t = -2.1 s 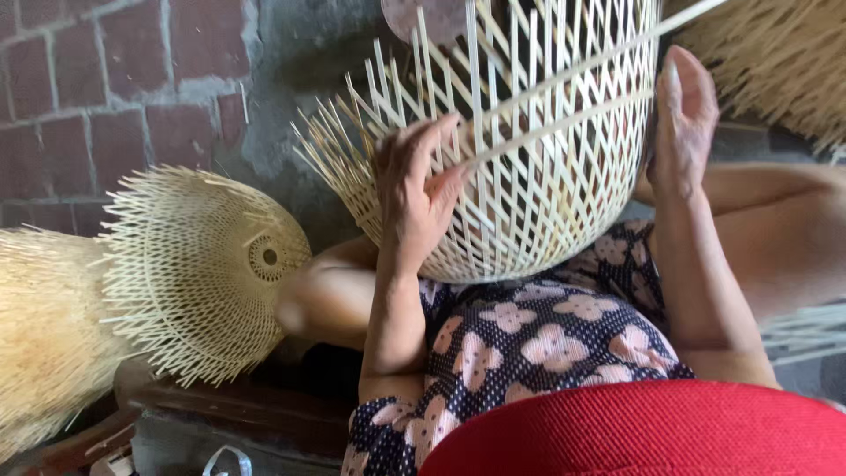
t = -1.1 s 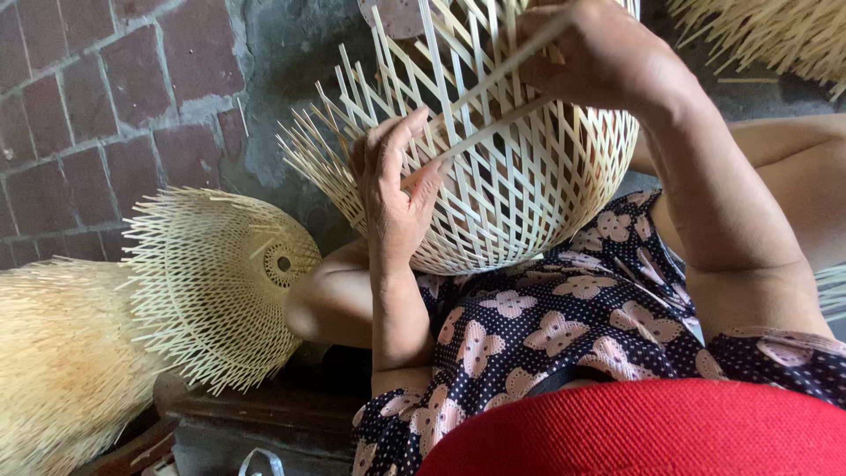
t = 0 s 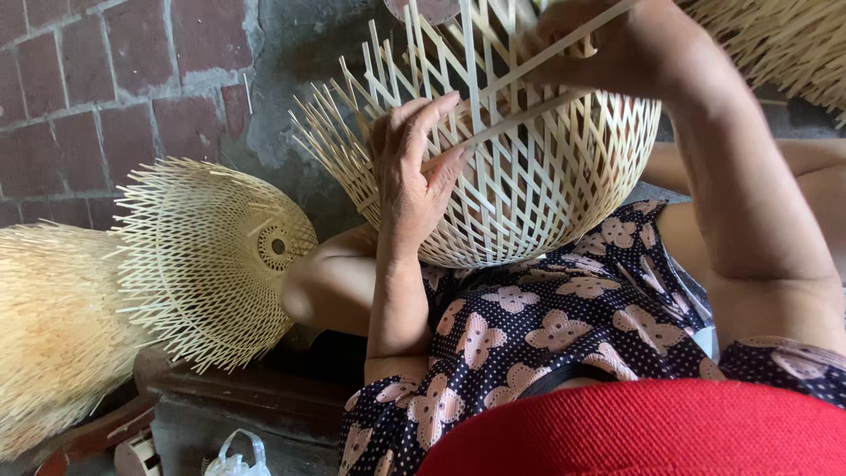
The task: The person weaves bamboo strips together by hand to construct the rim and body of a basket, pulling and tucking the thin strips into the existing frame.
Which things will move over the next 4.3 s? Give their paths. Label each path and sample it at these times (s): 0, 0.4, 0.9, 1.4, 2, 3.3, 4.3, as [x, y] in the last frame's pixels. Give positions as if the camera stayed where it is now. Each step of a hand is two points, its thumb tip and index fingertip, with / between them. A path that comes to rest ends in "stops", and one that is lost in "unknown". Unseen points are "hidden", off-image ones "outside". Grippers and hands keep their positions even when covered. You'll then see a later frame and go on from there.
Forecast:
long thin bamboo strip: [542, 57] [545, 46] [556, 46] [535, 43] [530, 39] [530, 34] [559, 67]
left hand: [474, 143]/[450, 96] [476, 142]/[453, 93] [474, 143]/[451, 96] [474, 142]/[451, 95] [478, 141]/[453, 95] [483, 94]/[474, 84] [485, 93]/[475, 91]
right hand: [530, 74]/[534, 56] [518, 62]/[524, 54] [537, 42]/[537, 31] [509, 55]/[508, 50] [492, 76]/[490, 66] [510, 97]/[514, 76] [590, 55]/[600, 51]

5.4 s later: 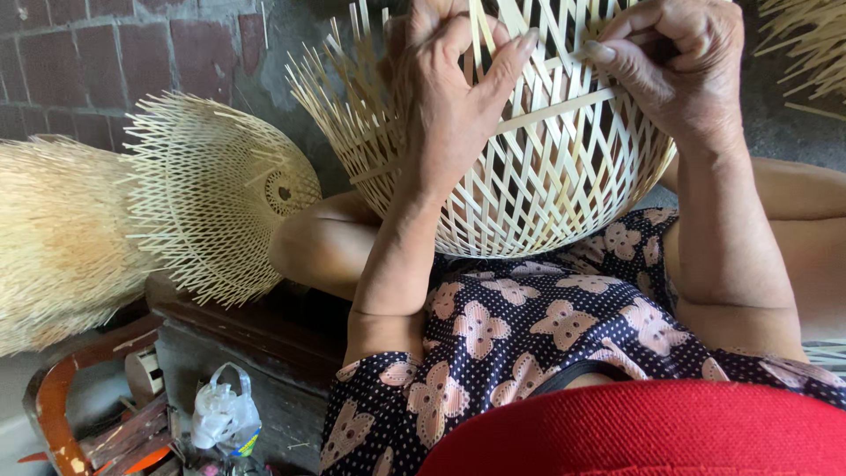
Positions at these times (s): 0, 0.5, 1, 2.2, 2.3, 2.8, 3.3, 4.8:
unfinished woven bamboo basket: [522, 126] [509, 118] [494, 119] [449, 126] [448, 127] [460, 129] [514, 128] [499, 139]
long thin bamboo strip: [582, 57] [572, 53] [576, 52] [565, 66] [566, 67] [543, 54] [622, 43] [583, 61]
left hand: [532, 45]/[496, 53] [377, 64]/[361, 52] [448, 109]/[428, 91] [484, 146]/[460, 122] [482, 145]/[456, 121] [461, 130]/[438, 111] [354, 162]/[321, 125] [487, 142]/[455, 88]
right hand: [595, 49]/[611, 52] [595, 44]/[607, 51] [615, 46]/[625, 46] [452, 85]/[450, 49] [456, 82]/[463, 56] [622, 20]/outside [719, 27]/[683, 13] [660, 43]/[654, 47]

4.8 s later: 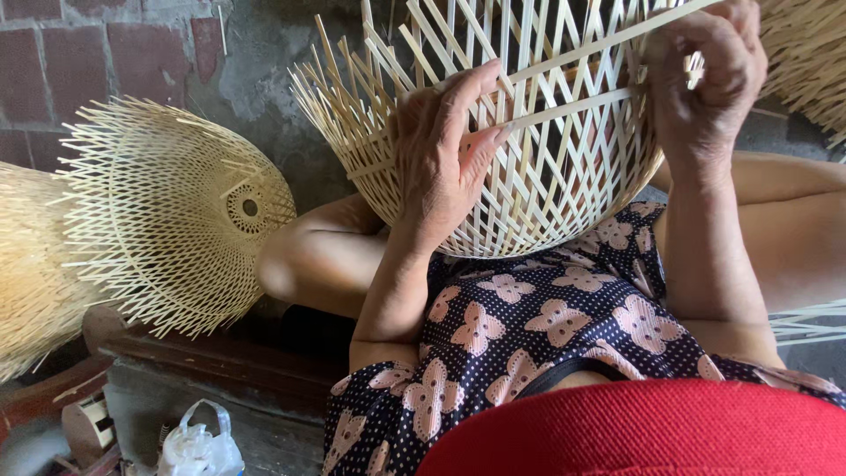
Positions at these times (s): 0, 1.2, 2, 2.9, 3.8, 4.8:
long thin bamboo strip: [601, 45] [620, 46] [639, 54] [666, 63] [583, 50] [563, 61]
left hand: [509, 126]/[485, 67] [506, 130]/[489, 73] [506, 130]/[491, 79] [529, 101]/[514, 81] [518, 52]/[504, 69] [491, 106]/[475, 84]
right hand: [661, 33]/[658, 36] [573, 66]/[574, 40] [549, 63]/[549, 50] [540, 39]/[554, 50] [590, 37]/[601, 39] [580, 61]/[583, 60]

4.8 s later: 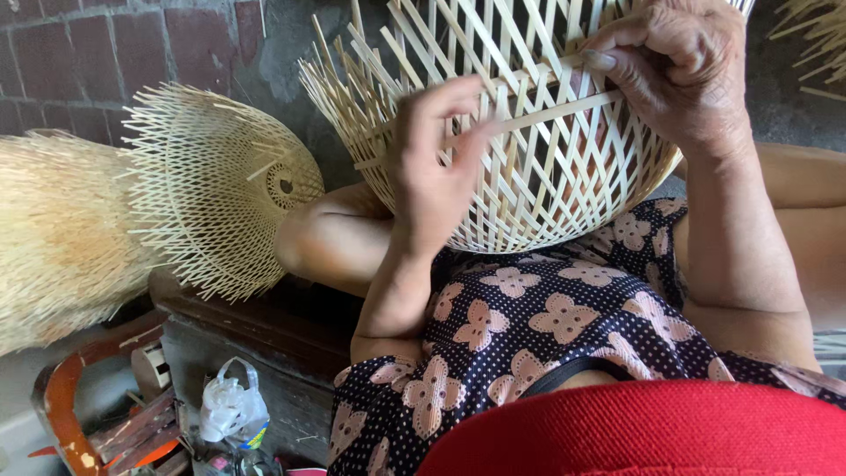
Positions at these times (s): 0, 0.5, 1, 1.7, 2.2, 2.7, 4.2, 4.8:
unfinished woven bamboo basket: [522, 119] [514, 126] [505, 131] [497, 131] [500, 122] [507, 121] [518, 129] [529, 127]
long thin bamboo strip: [575, 61] [587, 73] [585, 75] [581, 69] [583, 66] [579, 72] [564, 78] [577, 67]
left hand: [491, 112]/[474, 90] [419, 81]/[403, 79] [424, 75]/[409, 76] [426, 79]/[406, 80] [443, 69]/[422, 68] [476, 68]/[447, 59] [533, 39]/[508, 32] [553, 131]/[518, 51]
right hand: [594, 61]/[596, 60] [600, 74]/[605, 64] [602, 72]/[610, 70] [601, 71]/[612, 66] [594, 67]/[608, 63] [588, 69]/[599, 67] [574, 75]/[583, 72] [603, 81]/[611, 62]

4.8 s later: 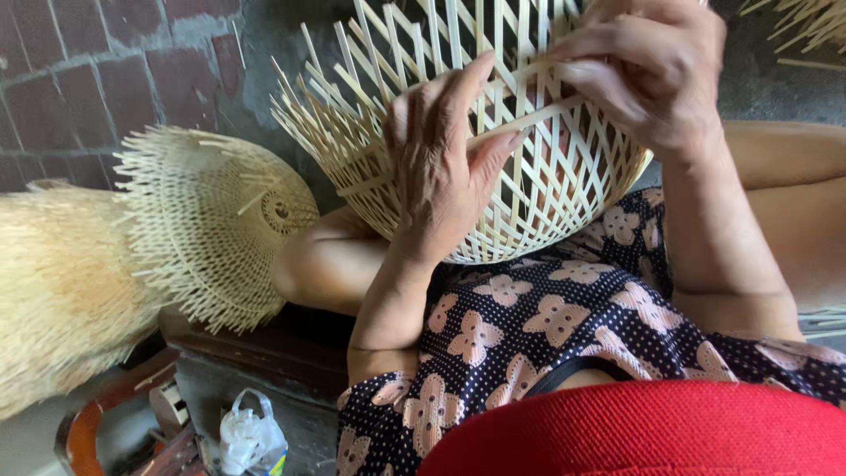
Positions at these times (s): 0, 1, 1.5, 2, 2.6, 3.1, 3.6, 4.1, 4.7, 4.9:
unfinished woven bamboo basket: [502, 130] [507, 122] [512, 125] [537, 114] [515, 146] [503, 153] [498, 155] stops
long thin bamboo strip: [542, 66] [612, 26] [618, 27] [649, 23] [628, 64] [599, 64] [622, 82] [643, 80] [654, 94] [613, 108]
left hand: [526, 131]/[480, 60] [415, 162]/[317, 109] [355, 192]/[334, 170] [364, 163]/[322, 143] [495, 136]/[491, 102] [491, 137]/[485, 115] [491, 139]/[487, 116] [493, 136]/[483, 115] stops
right hand: [569, 77]/[575, 57] outside outside outside [620, 72]/[630, 59] [528, 100]/[532, 69] [536, 84]/[543, 70] [504, 113]/[509, 87] [500, 120]/[515, 66] [507, 124]/[499, 79]

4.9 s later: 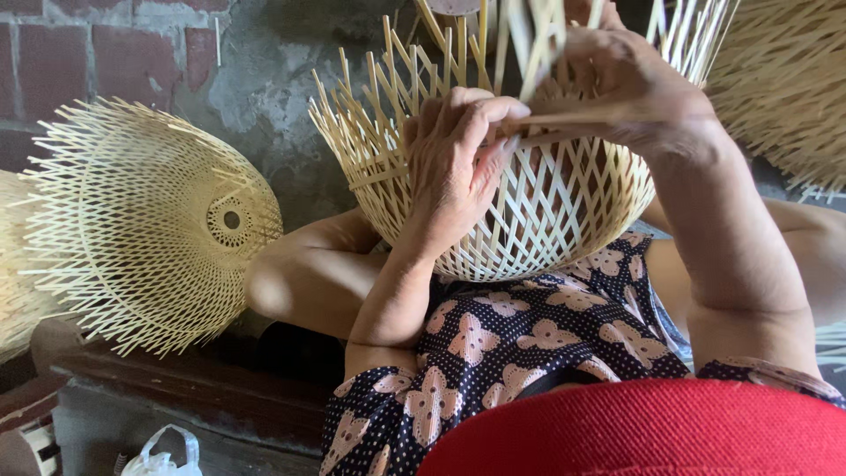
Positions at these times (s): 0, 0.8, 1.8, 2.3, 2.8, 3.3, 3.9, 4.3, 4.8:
long thin bamboo strip: [621, 119] [603, 59] [577, 75] [567, 77] [567, 84] [560, 102] [549, 110] [551, 104] [561, 102]
left hand: [514, 134]/[516, 109] [512, 120]/[504, 108] [540, 89]/[514, 86] [553, 76]/[523, 63] [541, 50]/[529, 43] [534, 159]/[490, 94] [523, 150]/[490, 96] [531, 195]/[509, 149] [548, 205]/[542, 149]
right hand: [526, 126]/[521, 89] [547, 125]/[579, 86] [577, 71]/[591, 69] [581, 76]/[580, 75] [585, 85]/[588, 83] [569, 110]/[574, 88] [563, 125]/[565, 103] [570, 122]/[564, 100] [575, 108]/[584, 109]

